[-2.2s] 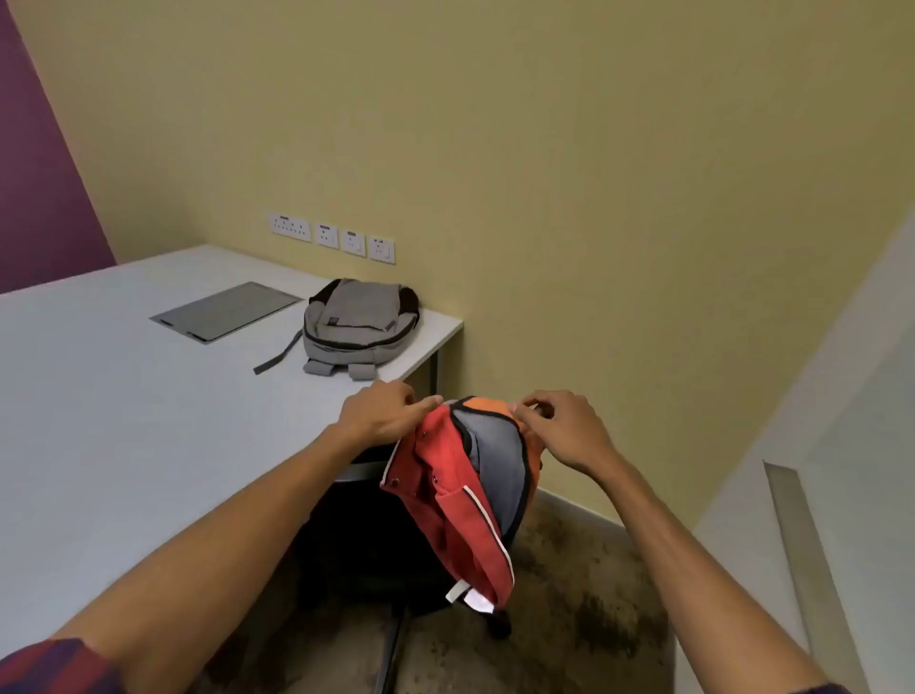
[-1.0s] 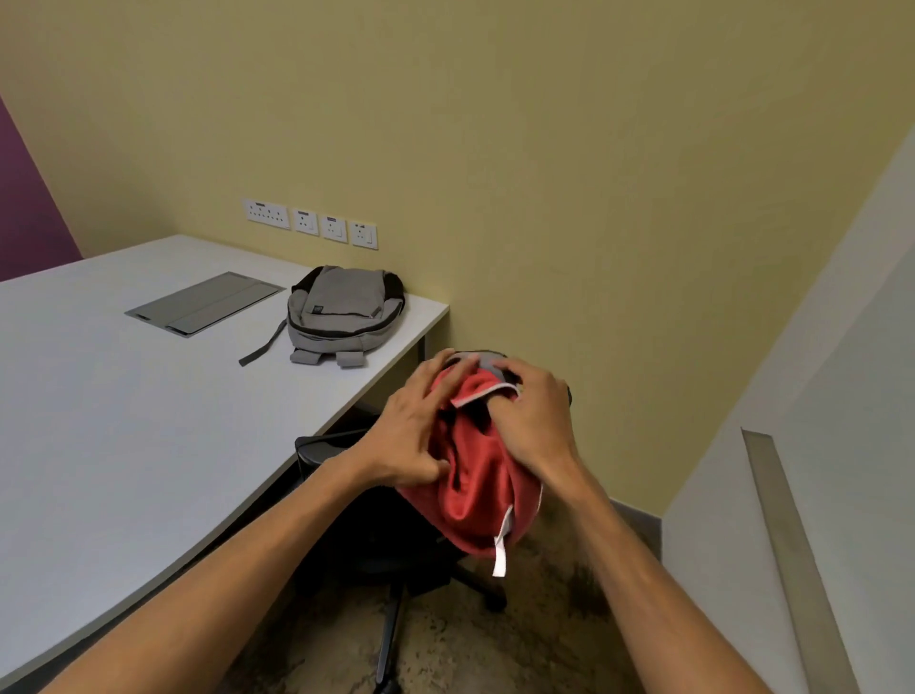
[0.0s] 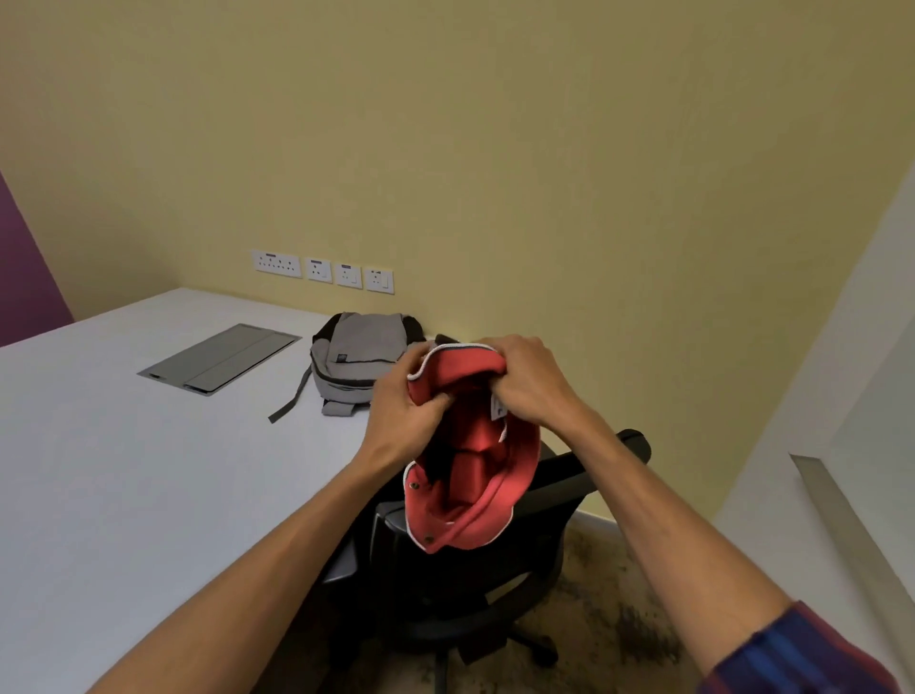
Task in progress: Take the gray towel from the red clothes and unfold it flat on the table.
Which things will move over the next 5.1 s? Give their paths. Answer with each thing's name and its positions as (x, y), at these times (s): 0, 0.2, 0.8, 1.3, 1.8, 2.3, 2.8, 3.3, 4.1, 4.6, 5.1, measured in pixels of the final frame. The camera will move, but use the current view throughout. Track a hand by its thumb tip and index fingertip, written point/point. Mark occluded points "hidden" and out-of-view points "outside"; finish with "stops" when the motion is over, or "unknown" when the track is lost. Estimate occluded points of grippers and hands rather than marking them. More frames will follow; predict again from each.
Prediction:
gray and orange towel: (448, 341) (412, 323) (275, 260) (66, 203) (53, 405) (101, 428) (150, 414) (158, 358) (159, 320) (167, 310) (150, 345)
red polo T-shirt: (472, 451) (435, 436) (304, 360) (70, 346) (22, 466) (88, 497) (108, 505) (118, 504) (182, 473) (271, 426) (262, 428)
left hand: (453, 400)/(456, 349) (463, 431)/(429, 369) (312, 336)/(296, 321) (55, 271)/(61, 247) (42, 442)/(61, 424) (47, 491)/(76, 488) (44, 512)/(58, 516) (155, 519)/(87, 497) (206, 470)/(170, 452) (277, 422)/(269, 406) (125, 395)/(134, 390)
right hand: (497, 382)/(467, 375) (449, 355)/(414, 322) (298, 270)/(287, 243) (107, 228)/(88, 199) (97, 417)/(65, 411) (147, 437)/(127, 439) (168, 382)/(176, 386) (170, 323)/(172, 324) (176, 295)/(174, 287) (185, 281)/(179, 276) (152, 314)/(143, 314)

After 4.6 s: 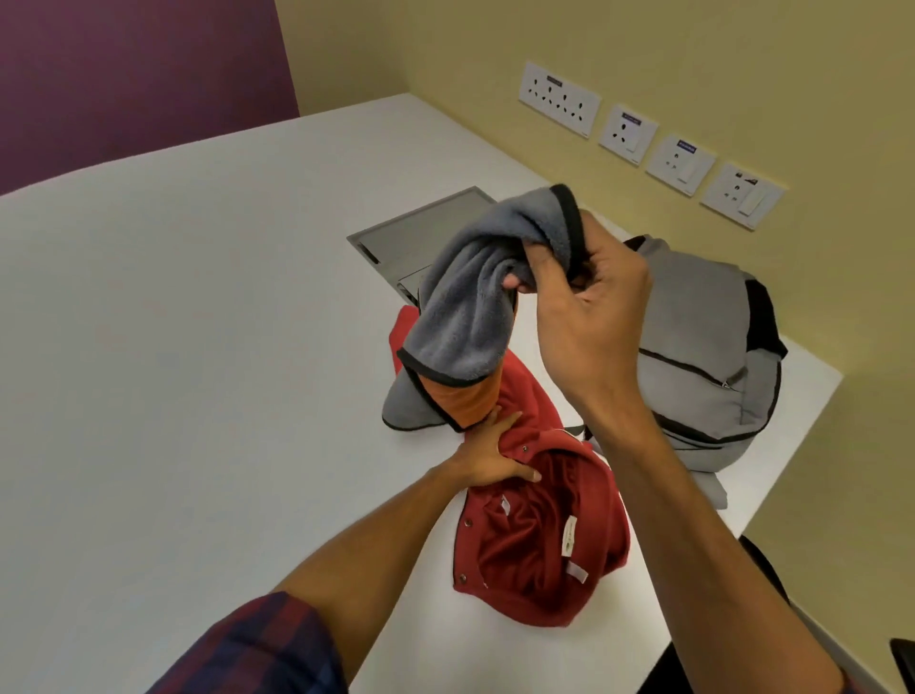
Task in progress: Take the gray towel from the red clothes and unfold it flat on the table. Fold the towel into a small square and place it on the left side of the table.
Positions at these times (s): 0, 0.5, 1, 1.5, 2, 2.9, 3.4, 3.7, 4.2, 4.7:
gray and orange towel: (467, 308) (413, 397) (306, 489) (138, 515) (34, 378) (187, 649) (184, 671) (199, 646) (214, 624) (219, 623)
red polo T-shirt: (526, 479) (518, 461) stops
left hand: (538, 477)/(520, 414) (340, 424)/(354, 400) (254, 379)/(257, 381) outside outside outside outside outside (53, 647)/(39, 665) (74, 625)/(53, 643)
right hand: (531, 233)/(522, 217) (436, 316)/(412, 304) (346, 311)/(311, 287) (348, 394)/(381, 400) (307, 177)/(302, 163) outside (357, 677)/(353, 673) (350, 609)/(371, 572) (347, 543)/(385, 520) (350, 533)/(366, 531)

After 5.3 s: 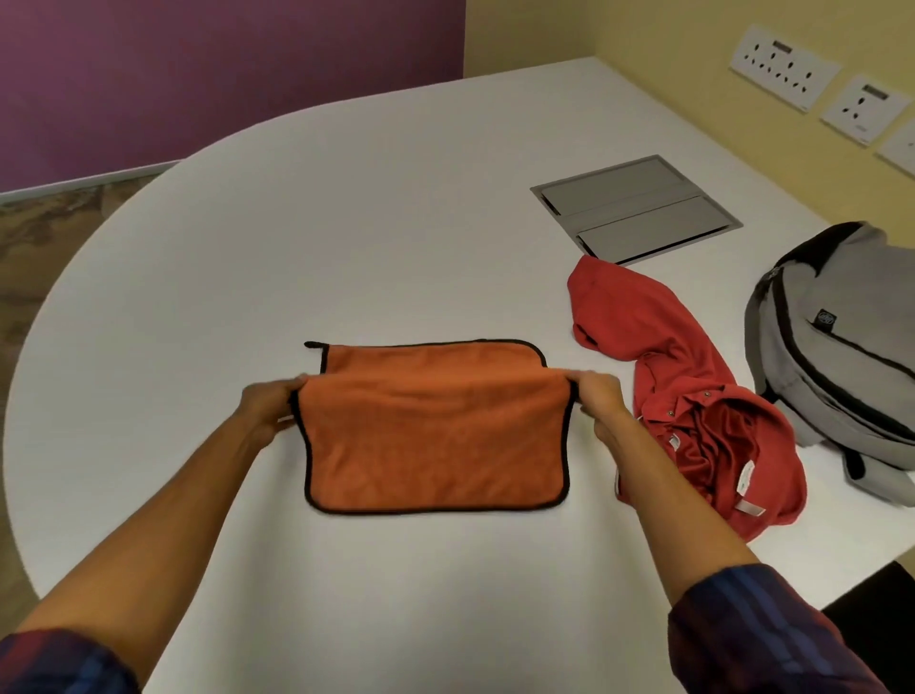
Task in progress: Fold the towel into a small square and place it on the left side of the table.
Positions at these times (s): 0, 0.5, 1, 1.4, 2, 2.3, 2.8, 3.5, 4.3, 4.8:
gray and orange towel: (436, 415) (449, 369) (438, 457) (437, 453) (438, 450) (435, 449) (437, 454) (441, 460) (414, 451) (386, 453)
left hand: (309, 370)/(307, 376) (305, 369)/(303, 368) (320, 459)/(303, 481) (334, 421)/(332, 431) (324, 415)/(314, 404) (391, 449)/(370, 409) (369, 489)/(335, 443) (434, 526)/(446, 488) (441, 412)/(421, 397) (348, 410)/(342, 407)
right hand: (565, 368)/(564, 370) (594, 353)/(587, 364) (552, 449)/(571, 468) (547, 394)/(564, 421) (546, 394)/(552, 386) (468, 458)/(488, 415) (517, 466)/(553, 427) (555, 470)/(563, 478) (418, 483)/(406, 457) (330, 499)/(337, 491)

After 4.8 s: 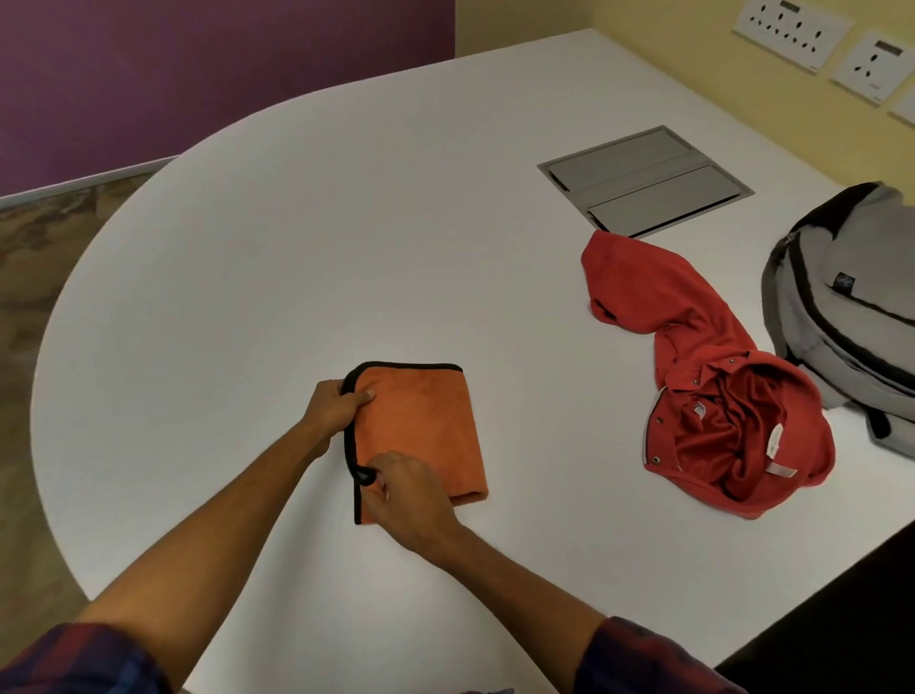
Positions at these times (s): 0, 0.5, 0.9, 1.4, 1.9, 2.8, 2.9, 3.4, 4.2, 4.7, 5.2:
gray and orange towel: (416, 434) (408, 444) (412, 442) (416, 443) (418, 446) (428, 414) (426, 385) (427, 458) (433, 481) (436, 458) (428, 453)
left hand: (375, 393)/(368, 390) (363, 429)/(345, 396) (405, 484)/(394, 436) (407, 480)/(382, 433) (374, 454)/(357, 459) (393, 417)/(389, 400) (390, 410)/(383, 384) (390, 461)/(386, 457) (393, 487)/(382, 489) (389, 466)/(370, 451) (379, 437)/(379, 447)
right hand: (367, 479)/(371, 472) (422, 500)/(437, 452) (467, 501)/(478, 451) (457, 472)/(469, 442) (462, 426)/(468, 432) (481, 398)/(474, 388) (485, 394)/(478, 383) (474, 443)/(481, 466) (483, 474)/(499, 491) (489, 471)/(518, 432) (449, 472)/(448, 436)

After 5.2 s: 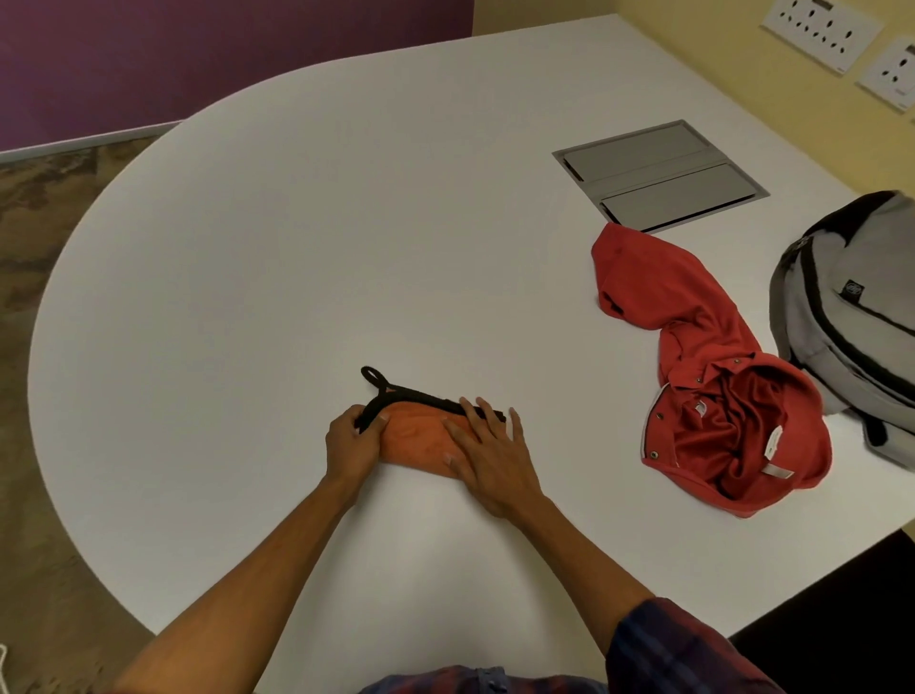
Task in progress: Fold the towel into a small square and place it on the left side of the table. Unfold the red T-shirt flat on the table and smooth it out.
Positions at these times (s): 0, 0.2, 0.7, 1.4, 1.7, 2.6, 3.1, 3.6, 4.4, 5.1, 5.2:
gray and orange towel: (429, 435) (426, 440) (418, 440) (384, 393) (351, 352) (314, 322) stops
red polo T-shirt: (713, 368) (713, 368) (713, 368) (713, 368) (713, 368) (713, 368) (713, 368) (704, 372) (688, 397) (687, 384) (684, 383)
left hand: (381, 417)/(381, 426) (376, 429)/(366, 418) (443, 444)/(402, 414) (439, 413)/(397, 358) (400, 379)/(371, 324) (402, 410)/(383, 383) (453, 458)/(440, 422) (602, 450)/(586, 434) (632, 423)/(630, 415) (733, 411)/(678, 337) (755, 393)/(730, 353)
right hand: (449, 455)/(450, 419) (448, 462)/(449, 421) (466, 450)/(468, 421) (470, 431)/(469, 394) (453, 412)/(454, 375) (478, 413)/(478, 377) (679, 405)/(676, 388) (778, 432)/(831, 405) (710, 481)/(718, 430) (809, 362)/(779, 332) (783, 353)/(757, 327)

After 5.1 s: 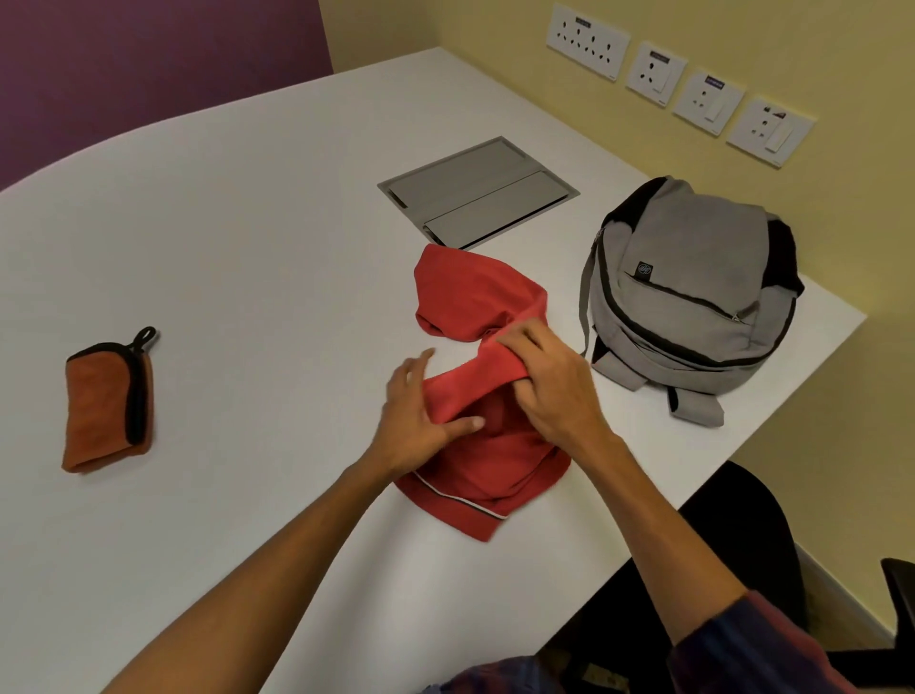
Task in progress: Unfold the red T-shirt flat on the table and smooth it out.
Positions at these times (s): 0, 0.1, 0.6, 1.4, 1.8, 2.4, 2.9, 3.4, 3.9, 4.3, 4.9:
red polo T-shirt: (483, 393) (476, 394) (447, 392) (423, 395) (386, 426) (379, 438) (335, 480) (326, 490) (328, 470) (327, 443) (336, 411)
left hand: (482, 421)/(438, 355) (491, 400)/(472, 364) (329, 315)/(345, 328) (220, 335)/(222, 338) (278, 466)/(237, 453) (268, 548)/(262, 525) (277, 603)/(245, 552) (287, 689)/(278, 617) (286, 630)/(283, 613) (131, 497)/(150, 500) (146, 431)/(112, 429)
right hand: (521, 363)/(498, 338) (492, 360)/(470, 339) (495, 363)/(506, 352) (417, 539)/(435, 537) (336, 595)/(328, 573) (486, 509)/(490, 454) outside (414, 581)/(417, 550) (424, 513)/(429, 507) (469, 430)/(470, 417) (555, 312)/(571, 333)

